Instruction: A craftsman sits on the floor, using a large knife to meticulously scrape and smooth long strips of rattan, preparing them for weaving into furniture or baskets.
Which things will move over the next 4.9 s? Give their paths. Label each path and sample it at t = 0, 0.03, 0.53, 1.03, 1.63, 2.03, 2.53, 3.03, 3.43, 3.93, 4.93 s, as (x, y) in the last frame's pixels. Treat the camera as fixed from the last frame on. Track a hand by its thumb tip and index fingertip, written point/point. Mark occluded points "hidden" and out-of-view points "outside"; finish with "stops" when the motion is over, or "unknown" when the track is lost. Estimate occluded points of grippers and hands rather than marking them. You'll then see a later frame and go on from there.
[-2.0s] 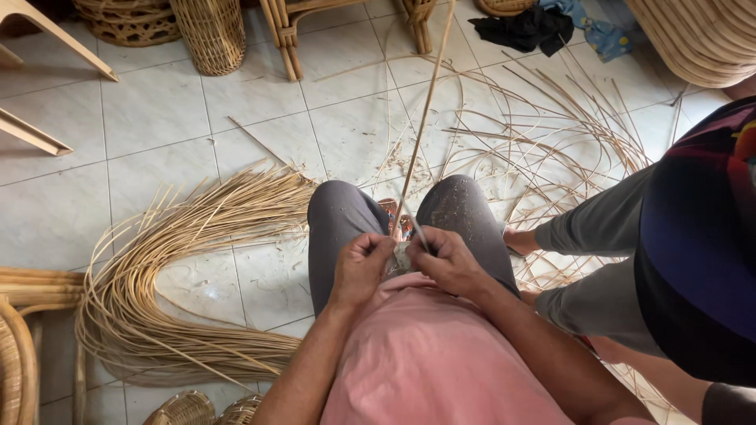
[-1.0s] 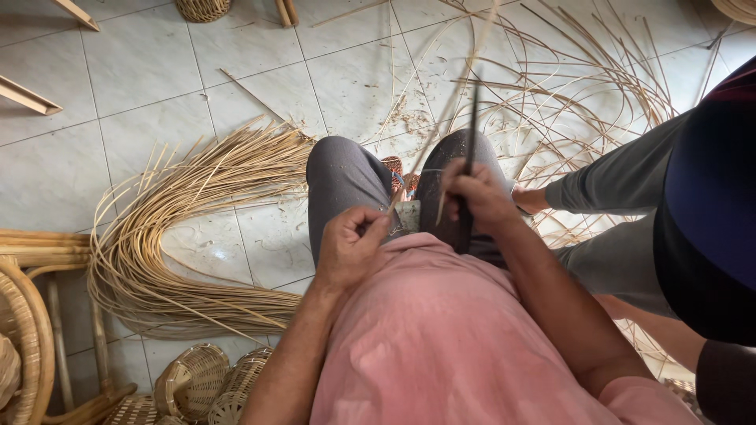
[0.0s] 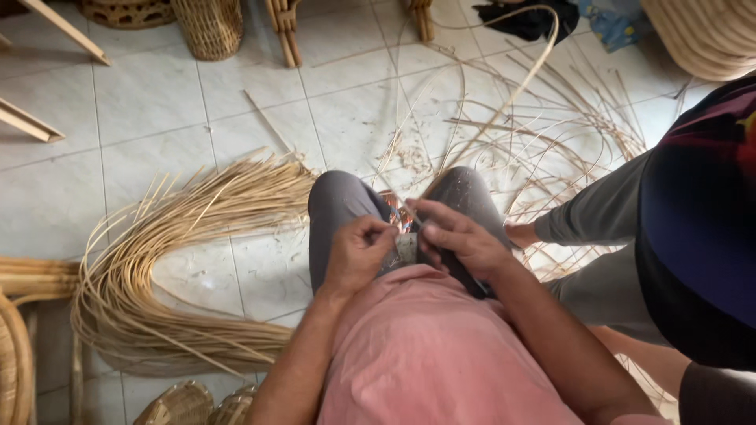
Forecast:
large knife with black handle: (425, 229) (421, 225) (430, 241) (413, 238) (411, 239) (421, 253) (479, 199) (464, 225) (437, 251) (449, 240) (445, 243)
long rattan strip: (484, 128) (488, 131) (484, 133) (491, 143) (488, 151) (483, 149) (480, 175) (480, 155) (479, 143) (473, 147) (498, 162)
left hand: (396, 231)/(393, 232) (405, 229)/(402, 230) (400, 236)/(403, 240) (402, 244)/(406, 249) (407, 244)/(407, 256) (416, 242)/(416, 255) (415, 269)/(411, 283) (395, 257)/(394, 272) (398, 258)/(397, 272) (392, 268)/(390, 284) (413, 268)/(394, 283)
right hand: (429, 226)/(413, 206) (424, 229)/(407, 210) (424, 241)/(409, 221) (418, 246)/(408, 226) (419, 248)/(411, 244) (427, 254)/(405, 240) (481, 187)/(467, 183) (460, 205)/(447, 202) (433, 241)/(413, 225) (439, 228)/(422, 216) (443, 237)/(424, 223)

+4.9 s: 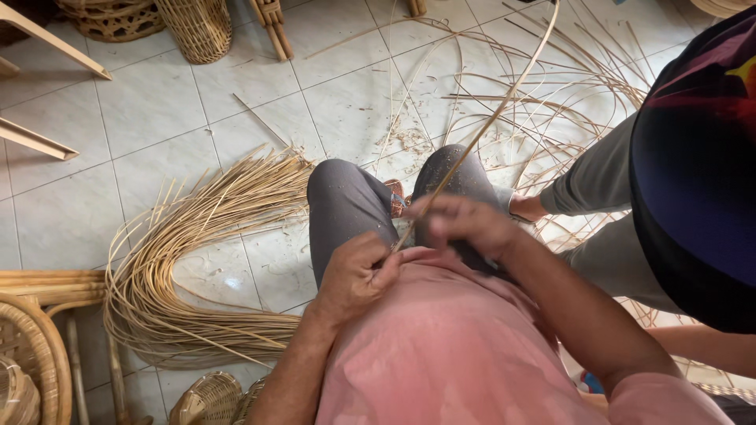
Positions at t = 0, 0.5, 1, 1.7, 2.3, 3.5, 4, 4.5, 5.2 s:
large knife with black handle: (435, 224) (479, 169) (450, 187) (423, 230) (414, 218) (399, 217) (446, 172) (421, 193) (468, 186)
long rattan strip: (478, 136) (470, 145) (458, 141) (460, 141) (447, 148) (447, 164) (438, 176) (436, 172) (375, 161)
left hand: (401, 253)/(384, 269) (379, 277)/(363, 297) (388, 246)/(391, 250) (399, 237)/(397, 244) (396, 256)/(397, 244) (394, 223)/(393, 228) (377, 237)/(385, 233) (369, 253)/(379, 248) (316, 265)/(327, 257)
right hand: (431, 219)/(413, 206) (471, 165)/(451, 154) (442, 183)/(431, 170) (422, 231)/(411, 219) (418, 229)/(409, 210) (400, 229)/(395, 218) (448, 185)/(449, 174) (416, 206)/(416, 207) (458, 200)/(460, 192)

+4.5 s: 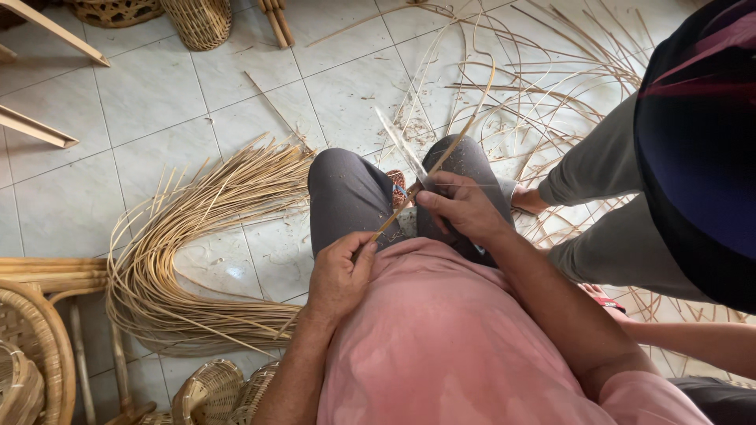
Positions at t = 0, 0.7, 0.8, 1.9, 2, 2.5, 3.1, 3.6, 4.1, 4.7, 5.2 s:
large knife with black handle: (425, 181) (472, 175) (467, 221) (426, 214) (397, 222) (399, 207) (394, 220) (394, 213) (443, 183) (401, 220) (466, 163)
long rattan strip: (441, 159) (378, 148) (374, 150) (430, 137) (440, 150) (440, 146) (426, 152) (434, 166) (422, 164) (445, 158) (431, 167)
left hand: (372, 242)/(382, 236) (318, 253)/(329, 245) (318, 249)/(329, 240) (387, 213)/(388, 209) (392, 217)/(391, 219) (386, 217)/(386, 218) (388, 217)/(398, 238) (384, 220)/(376, 227) (368, 228)/(376, 225) (375, 225)/(378, 219) (364, 240)/(368, 230)
right hand: (420, 194)/(420, 196) (462, 189)/(464, 181) (460, 233)/(450, 233) (431, 226)/(407, 188) (401, 235)/(378, 205) (405, 218)/(396, 198) (402, 233)/(388, 209) (397, 223)/(391, 211) (434, 181)/(427, 165) (409, 227)/(392, 201) (455, 157)/(440, 147)

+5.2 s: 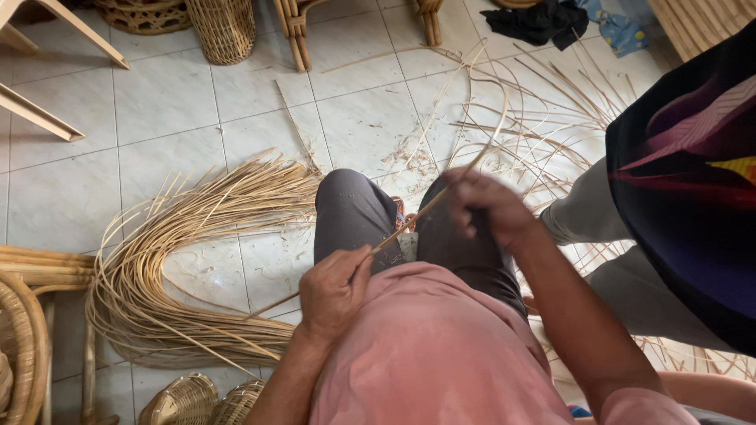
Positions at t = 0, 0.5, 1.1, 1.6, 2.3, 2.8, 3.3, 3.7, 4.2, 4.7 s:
large knife with black handle: (471, 195) (477, 163) (461, 180) (426, 242) (471, 201) (486, 173) (510, 158) (388, 250) (436, 230) (489, 165)
long rattan strip: (439, 195) (447, 191) (439, 197) (446, 196) (433, 197) (449, 212) (446, 215) (437, 200) (436, 190) (451, 190)
left hand: (370, 259)/(374, 249) (358, 276)/(363, 267) (377, 267)/(385, 276) (390, 253)/(393, 258) (362, 270)/(366, 270) (361, 288)/(368, 285) (339, 295)/(347, 293) (365, 265)/(366, 262) (371, 254)/(367, 256) (362, 268)/(360, 267)
right hand: (462, 189)/(449, 177) (481, 170)/(471, 156) (465, 192)/(455, 172) (426, 250)/(405, 228) (468, 201)/(453, 179) (467, 194)/(464, 186) (493, 172)/(488, 154) (404, 265)/(381, 232) (433, 225)/(416, 196) (490, 171)/(484, 152)

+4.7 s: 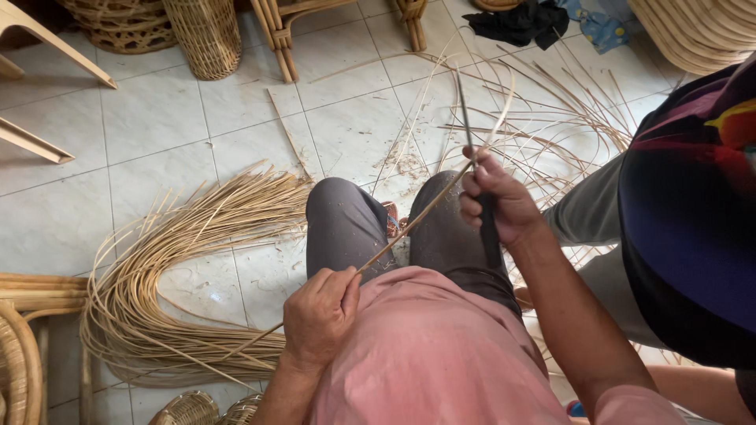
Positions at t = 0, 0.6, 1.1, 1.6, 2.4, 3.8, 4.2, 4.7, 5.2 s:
large knife with black handle: (476, 169) (408, 261) (467, 202) (455, 189) (426, 213) (441, 189) (472, 177) (442, 234) (434, 228)
long rattan strip: (439, 196) (449, 200) (437, 201) (432, 211) (434, 201) (430, 194) (441, 201) (423, 180) (431, 193)
left hand: (355, 277)/(354, 277) (370, 273)/(368, 278) (356, 281)/(358, 278) (352, 291)/(360, 292) (409, 296)/(410, 287) (379, 256)/(381, 261) (362, 296)/(363, 302) (384, 245)/(388, 245) (394, 249)/(396, 250)
right hand: (477, 175)/(470, 156) (411, 273)/(386, 248) (458, 198)/(447, 179) (461, 198)/(445, 190) (433, 219)/(420, 208) (451, 201)/(442, 180) (479, 192)/(463, 168) (428, 260)/(416, 220) (409, 229)/(414, 238)

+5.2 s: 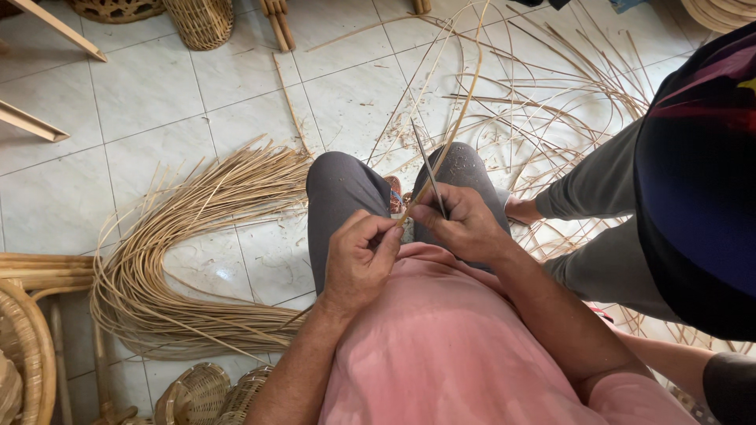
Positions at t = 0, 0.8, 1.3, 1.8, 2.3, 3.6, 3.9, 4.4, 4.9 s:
large knife with black handle: (439, 203) (426, 210) (463, 211) (406, 219) (395, 225) (440, 201) (476, 181) (496, 134) (389, 245)
long rattan strip: (437, 165) (425, 165) (407, 174) (431, 168) (426, 171) (427, 182) (388, 177) (428, 197) (432, 182)
left hand: (398, 225)/(401, 226) (382, 239)/(385, 238) (371, 240)/(367, 240) (401, 235)/(400, 226) (395, 226)/(394, 239) (388, 244)/(395, 239) (357, 241)/(362, 233) (346, 277)/(355, 279) (376, 244)/(369, 248)
right hand: (413, 204)/(419, 214) (404, 212)/(403, 222) (453, 180)/(431, 185) (412, 231)/(402, 203) (401, 241)/(392, 213) (421, 196)/(418, 194) (455, 163)/(449, 160) (470, 137)/(470, 138) (397, 257)/(376, 235)

